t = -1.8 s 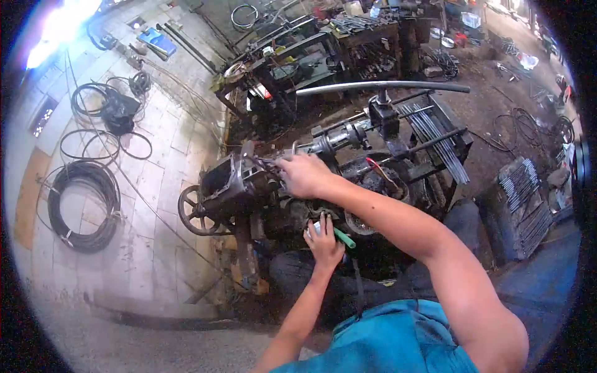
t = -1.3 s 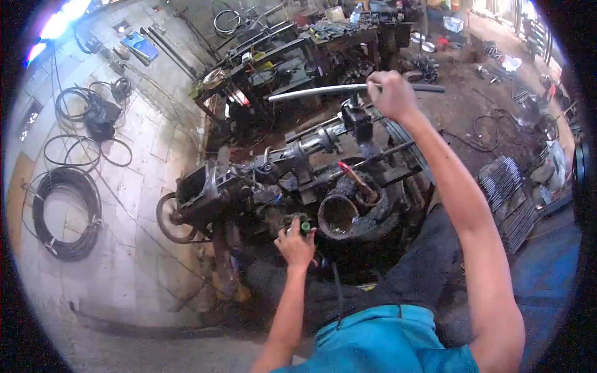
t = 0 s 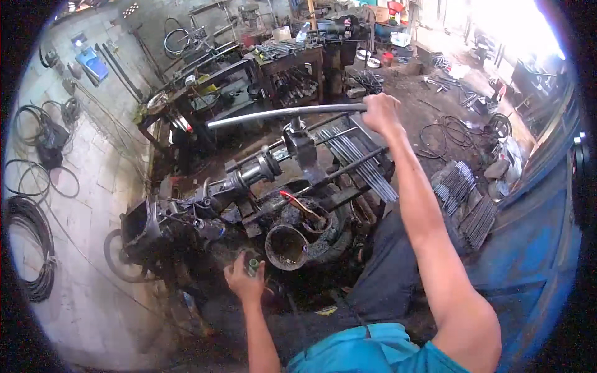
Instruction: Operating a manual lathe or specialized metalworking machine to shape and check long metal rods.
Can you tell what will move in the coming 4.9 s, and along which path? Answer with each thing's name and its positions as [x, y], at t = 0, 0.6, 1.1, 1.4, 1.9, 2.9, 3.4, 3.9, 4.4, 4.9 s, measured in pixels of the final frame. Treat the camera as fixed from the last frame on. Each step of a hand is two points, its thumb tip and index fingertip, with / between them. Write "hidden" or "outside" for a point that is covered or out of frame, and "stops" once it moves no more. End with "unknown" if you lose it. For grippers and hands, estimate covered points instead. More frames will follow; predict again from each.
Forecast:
long steel vise handle bar: [297, 110] [302, 106] [303, 106] [304, 104] [304, 103] [305, 102] [308, 100] [303, 101] [304, 100] [309, 97]
left hand: [264, 262]/[243, 254] [266, 262]/[246, 254] [266, 262]/[246, 255] [266, 261]/[246, 253] [265, 261]/[246, 253] [266, 262]/[246, 254] [251, 267]/[238, 256] [223, 250]/[214, 247] [221, 250]/[220, 247] [230, 242]/[225, 246]
right hand: [372, 111]/[371, 106] [372, 107]/[368, 101] [375, 111]/[371, 104] [375, 106]/[372, 99] [376, 108]/[373, 101] [376, 104]/[373, 93] [377, 103]/[375, 91] [373, 104]/[374, 98] [375, 101]/[374, 93] [376, 100]/[375, 90]

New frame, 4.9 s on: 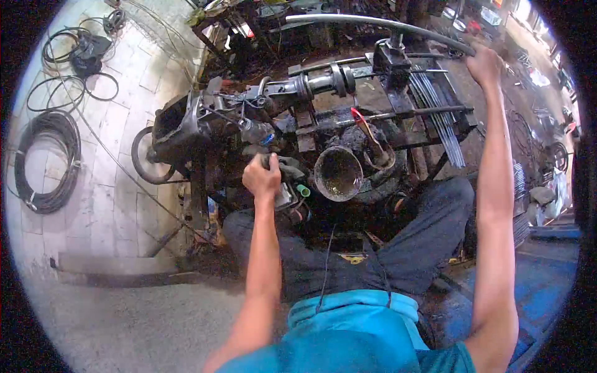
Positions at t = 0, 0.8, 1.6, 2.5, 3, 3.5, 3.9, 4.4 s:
long steel vise handle bar: [396, 24] [399, 25] [400, 23] [403, 24] [405, 25] [406, 24] [403, 28] [414, 28]
dirty grey-green rag: [280, 165] [281, 170] [290, 171] [287, 176] stops
left hand: [271, 154]/[265, 158] [278, 178]/[269, 164] [286, 169]/[275, 162] [308, 187]/[296, 171] [303, 175]/[293, 173] stops

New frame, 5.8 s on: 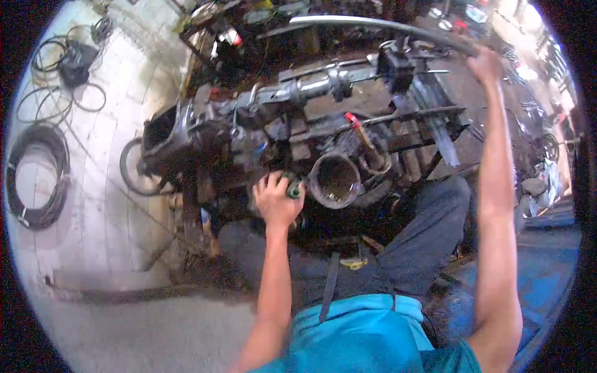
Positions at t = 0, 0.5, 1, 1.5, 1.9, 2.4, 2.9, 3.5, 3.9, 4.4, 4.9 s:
long steel vise handle bar: [406, 28] [403, 34] [407, 33] [416, 21] [405, 22] [410, 37] [406, 34] [408, 41] [406, 34] [400, 37] [412, 34]
right hand: [477, 58]/[475, 44] [470, 60]/[472, 50] [478, 63]/[476, 51] [485, 54]/[482, 43] [475, 54]/[475, 46] [482, 62]/[480, 56] [479, 62]/[479, 59] [483, 67]/[483, 64] [478, 64]/[479, 61] [476, 64]/[475, 61] [478, 71]/[478, 67]

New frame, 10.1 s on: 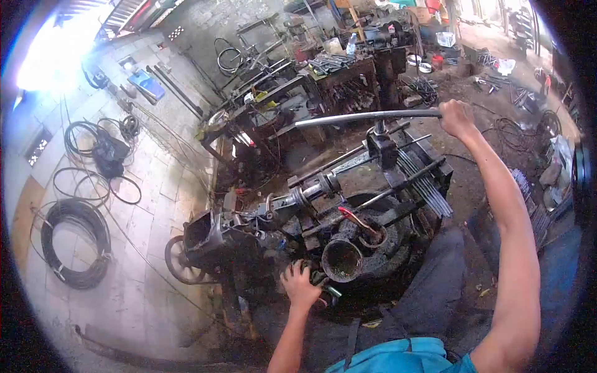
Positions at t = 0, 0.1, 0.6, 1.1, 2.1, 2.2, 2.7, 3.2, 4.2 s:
long steel vise handle bar: [379, 115] [388, 111] [395, 107] [412, 100] [408, 100] [405, 100] [401, 105] [403, 105] [418, 98]
left hand: [323, 280]/[309, 267] [321, 279]/[309, 267] [291, 255]/[281, 239] [316, 128]/[309, 116] [339, 110]/[329, 125] [337, 112]/[328, 127] [337, 127]/[335, 138] [292, 142]/[299, 141] [286, 143]/[293, 143]
right hand: [444, 114]/[448, 115] [447, 110]/[452, 113] [450, 103]/[452, 102] [463, 97]/[467, 97] [447, 81]/[453, 85] [448, 83]/[451, 83] [405, 102]/[403, 97] [336, 132]/[345, 127] [547, 105]/[553, 102]

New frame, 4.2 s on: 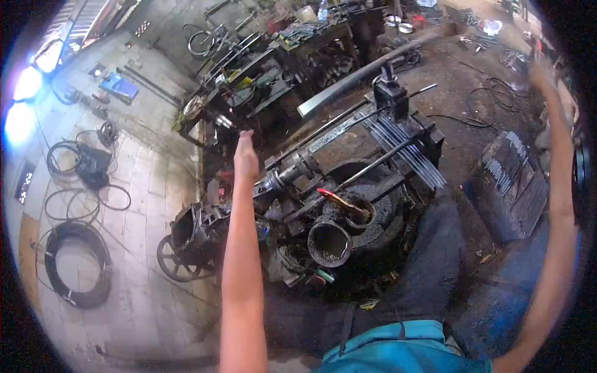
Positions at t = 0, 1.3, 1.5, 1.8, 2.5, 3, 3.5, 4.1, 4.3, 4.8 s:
long steel vise handle bar: [383, 60] [381, 72] [368, 63] stops
dark metal rod with shiny ends: [392, 105] [392, 105] [392, 105] [392, 105] [387, 102] [475, 98] [218, 297] [242, 301] [258, 291] [305, 262]
left hand: [241, 132]/[250, 129] [234, 157]/[239, 150] [234, 166]/[240, 159] [248, 162]/[253, 156] [271, 170]/[272, 158] [268, 179]/[284, 163] [243, 252]/[256, 210] [209, 276]/[213, 228] [210, 273]/[216, 224] [258, 244]/[267, 212]
right hand: [531, 63]/[537, 60] [428, 78]/[428, 76] [441, 73]/[442, 80] [410, 91]/[405, 97] [392, 88]/[391, 93] [491, 103]/[488, 107] [370, 193]/[352, 187] [362, 228]/[345, 223] [369, 224]/[350, 220] [380, 213]/[363, 209]

